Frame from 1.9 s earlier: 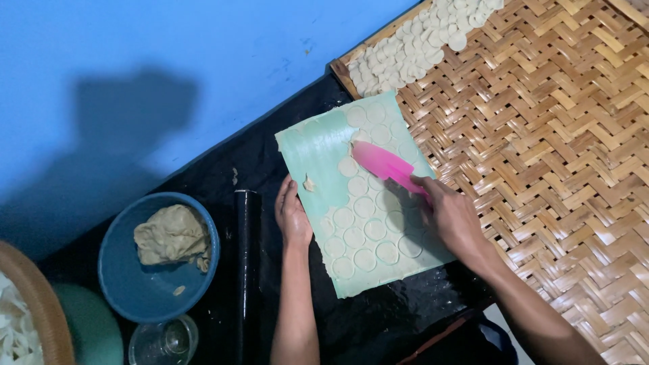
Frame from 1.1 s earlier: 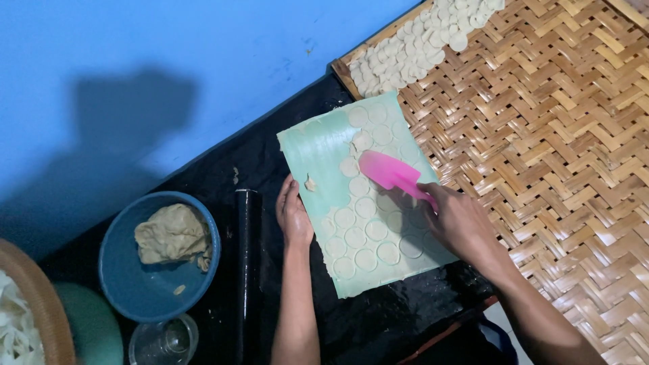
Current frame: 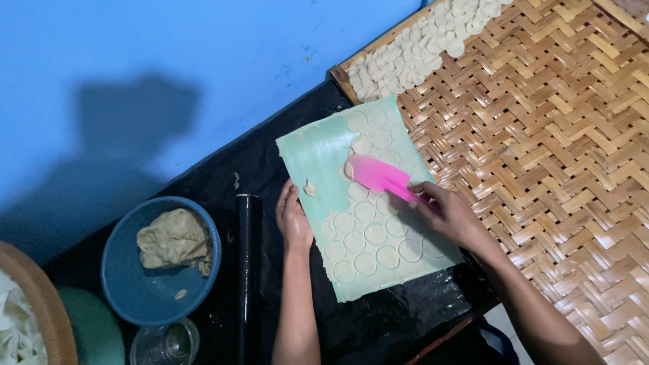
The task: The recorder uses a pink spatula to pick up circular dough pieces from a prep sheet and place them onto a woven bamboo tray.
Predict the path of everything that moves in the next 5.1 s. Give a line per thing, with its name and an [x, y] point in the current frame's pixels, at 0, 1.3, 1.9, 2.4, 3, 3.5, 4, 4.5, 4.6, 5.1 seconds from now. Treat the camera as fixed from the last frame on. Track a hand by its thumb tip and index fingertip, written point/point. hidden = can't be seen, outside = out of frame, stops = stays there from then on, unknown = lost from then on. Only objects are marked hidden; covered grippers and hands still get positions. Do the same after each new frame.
pink spatula: [383, 176] [488, 70] [467, 134] [420, 164] [405, 154] [400, 152] [421, 142] [492, 77] [493, 68] [501, 70]
green prep sheet with cut dough: [366, 199] [371, 199] [373, 202] [368, 212] [369, 211] [368, 209] [366, 211] [362, 213] stops
round dough piece: [350, 168] [463, 51] [469, 55] [469, 55] [469, 55] [469, 55] [469, 55] hidden hidden hidden
round dough piece: [357, 122] [357, 122] [357, 122] [357, 122] [357, 122] [372, 131] [397, 119] [476, 50] [472, 50] [470, 56]
left hand: [293, 186]/[300, 174] [297, 182]/[303, 170] [317, 203]/[316, 177] [320, 209]/[320, 188] [320, 207]/[319, 186] [318, 207]/[317, 185] [318, 208]/[320, 187] [313, 208]/[312, 190] stops
right hand: [412, 204]/[410, 192] [499, 100]/[505, 89] [485, 174]/[488, 157] [440, 204]/[443, 186] [422, 189]/[426, 172] [417, 187]/[420, 173] [440, 184]/[437, 174] [495, 107]/[506, 98] [494, 100]/[504, 90] [505, 100]/[511, 90]

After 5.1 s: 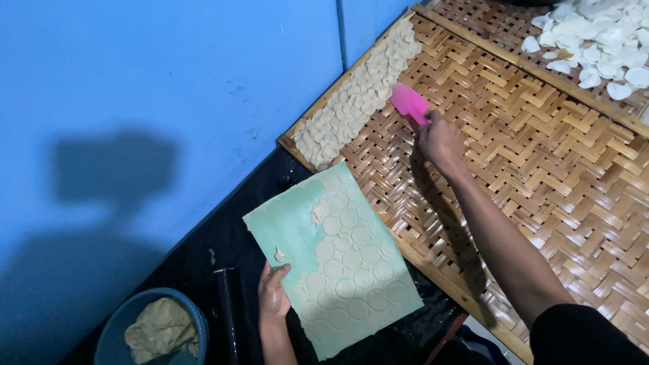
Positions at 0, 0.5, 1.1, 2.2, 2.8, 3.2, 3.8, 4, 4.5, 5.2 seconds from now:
pink spatula: [412, 104] [414, 134] [363, 181] [360, 178] [356, 176] [386, 154] [407, 95] [414, 100] [403, 118] [371, 185]
green prep sheet with cut dough: [332, 260] [333, 250] [338, 237] [340, 236] [341, 236] [338, 235] stops
round dough piece: [333, 184] [333, 184] [333, 184] [333, 184] [320, 165] [358, 138] [385, 86] [386, 88] [386, 88] hidden
left hand: [286, 267]/[281, 247] [283, 258]/[286, 244] [295, 251]/[298, 239] stops
right hand: [424, 128]/[427, 118] [430, 170]/[433, 156] [384, 209]/[386, 194] [381, 203]/[382, 190] [380, 204]/[380, 195] [405, 188]/[402, 180] [418, 119]/[421, 110] [425, 123]/[429, 114] [420, 148]/[423, 136] [396, 212]/[394, 196]

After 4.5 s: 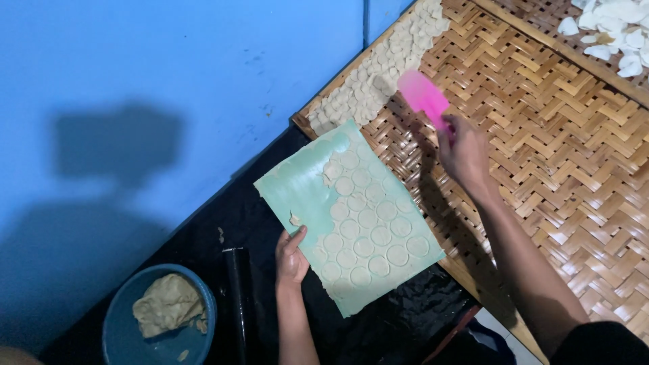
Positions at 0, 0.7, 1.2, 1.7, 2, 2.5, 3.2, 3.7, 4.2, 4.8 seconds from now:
pink spatula: [427, 99] [389, 168] [381, 167] [385, 158] [431, 111] [442, 67] [417, 103] [406, 168] [402, 161] [391, 159]
round dough piece: [349, 160] [349, 160] [351, 158] [354, 144] [407, 94] [422, 53] [420, 57] hidden hidden hidden
round dough piece: hidden hidden hidden hidden hidden hidden hidden [371, 164] [371, 164] [363, 143]
right hand: [443, 131]/[447, 119] [413, 196]/[413, 180] [408, 195]/[408, 181] [413, 189]/[410, 181] [446, 141]/[449, 133] [451, 91]/[455, 86] [439, 136]/[441, 123] [427, 196]/[430, 183] [423, 184]/[426, 180] [418, 186]/[416, 180]

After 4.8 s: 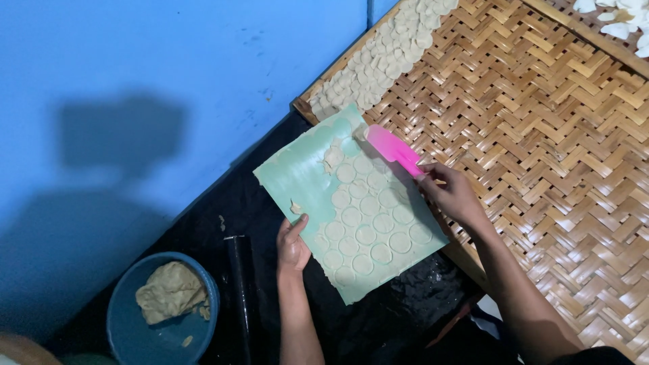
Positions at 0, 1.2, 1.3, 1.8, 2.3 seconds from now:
pink spatula: [394, 150] [378, 97] [367, 98] [380, 88] [428, 63]
round dough piece: [366, 133] [362, 123] [361, 123] [368, 123] [419, 99]
right hand: [421, 178]/[419, 171] [378, 134]/[382, 124] [369, 134]/[373, 126] [381, 120]/[380, 115] [424, 102]/[426, 96]

